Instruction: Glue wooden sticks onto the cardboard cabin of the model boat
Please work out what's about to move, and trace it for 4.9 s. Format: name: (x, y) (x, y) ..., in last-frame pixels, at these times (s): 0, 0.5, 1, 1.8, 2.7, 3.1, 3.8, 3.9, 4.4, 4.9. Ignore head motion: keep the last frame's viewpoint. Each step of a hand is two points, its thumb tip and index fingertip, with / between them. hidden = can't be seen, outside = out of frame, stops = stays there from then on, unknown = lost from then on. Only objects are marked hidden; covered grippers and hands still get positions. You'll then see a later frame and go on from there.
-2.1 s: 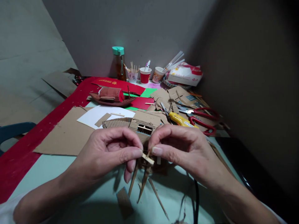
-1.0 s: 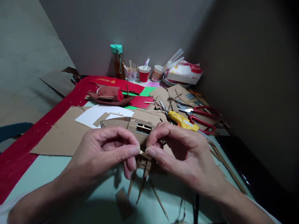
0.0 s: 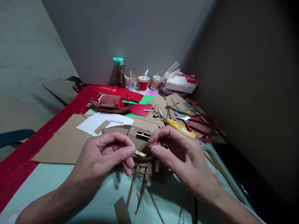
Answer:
folded cardboard cabin with window cutouts: (143, 133) (143, 133) (143, 133) (146, 132) (143, 117) (146, 127) (147, 131) (147, 133) (143, 133) (148, 132)
small glued wooden stick window frame: (141, 154) (139, 151) (157, 131) (164, 125) (157, 141) (143, 152) (145, 146) (144, 147) (141, 149) (141, 148)
left hand: (136, 147)/(133, 151) (138, 144)/(132, 148) (123, 131)/(125, 126) (135, 120)/(146, 119) (135, 105)/(135, 111) (140, 119)/(138, 117) (143, 127)/(135, 133) (142, 128)/(131, 134) (142, 124)/(129, 109) (140, 128)/(136, 116)
right hand: (148, 146)/(151, 146) (142, 152)/(146, 161) (163, 132)/(163, 139) (170, 126)/(169, 134) (164, 139)/(162, 145) (153, 150)/(147, 154) (154, 148)/(147, 148) (153, 148)/(147, 150) (151, 150)/(145, 153) (152, 148)/(147, 156)

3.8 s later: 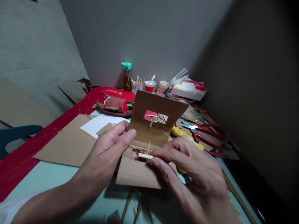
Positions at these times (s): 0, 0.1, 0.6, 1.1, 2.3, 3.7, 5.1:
folded cardboard cabin with window cutouts: (149, 140) (149, 141) (145, 141) (150, 141) (146, 143) (149, 145) (156, 157)
small glued wooden stick window frame: (146, 156) (145, 156) (141, 159) (142, 157) (141, 159) (145, 163) (149, 174)
left hand: (145, 134)/(136, 140) (144, 135)/(132, 141) (145, 131)/(132, 113) (142, 135)/(140, 121) (150, 148)/(149, 134) (156, 154)/(156, 135) (167, 162)/(157, 140)
right hand: (156, 159)/(148, 158) (155, 159)/(148, 161) (152, 161)/(146, 164) (154, 159)/(148, 168) (152, 162)/(146, 166) (162, 148)/(158, 149) (156, 154)/(155, 164)

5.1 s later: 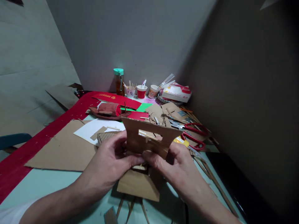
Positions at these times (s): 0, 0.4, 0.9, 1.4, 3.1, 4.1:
folded cardboard cabin with window cutouts: (145, 153) (146, 152) (144, 149) (134, 136) (118, 121) (115, 120)
small glued wooden stick window frame: (139, 167) (140, 169) (140, 164) (135, 152) (161, 132) (149, 138)
left hand: (154, 156)/(146, 139) (153, 162)/(145, 135) (152, 153)/(147, 136) (140, 143)/(137, 129) (120, 119)/(116, 122) (112, 110)/(112, 111)
right hand: (145, 150)/(144, 159) (143, 151)/(142, 157) (147, 147)/(147, 159) (151, 148)/(149, 152) (164, 138)/(165, 139) (153, 140)/(154, 144)

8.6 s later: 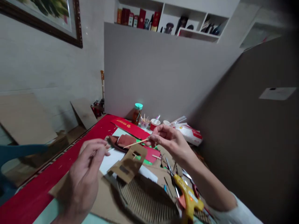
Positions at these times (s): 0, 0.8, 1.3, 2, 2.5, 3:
thin wooden stick: (136, 143) (141, 179) (148, 171) (147, 178) (143, 171) (138, 205)
right hand: (147, 132)/(152, 136) (147, 182)/(140, 185) (147, 185)/(143, 186) (149, 183)/(146, 192) (150, 173)/(142, 184) (145, 194)/(143, 209)

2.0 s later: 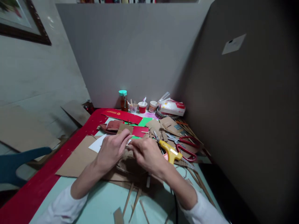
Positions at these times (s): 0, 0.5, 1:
thin wooden stick: (128, 144) (121, 138) (120, 161)
left hand: (128, 137)/(129, 143) (118, 133)/(119, 140) (116, 154)/(115, 168)
right hand: (131, 147)/(130, 154) (127, 138)/(123, 147) (126, 153)/(125, 163)

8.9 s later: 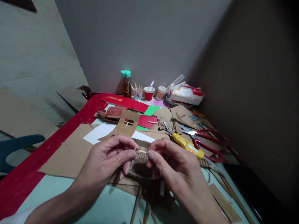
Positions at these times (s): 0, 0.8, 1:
thin wooden stick: (135, 149) (136, 170) (137, 172)
short wooden stick piece: (143, 151) (138, 164) (139, 164)
left hand: (139, 149)/(137, 152) (143, 162)/(137, 156) (145, 168)/(137, 158)
right hand: (147, 151)/(148, 161) (141, 159)/(140, 170) (143, 159)/(143, 171)

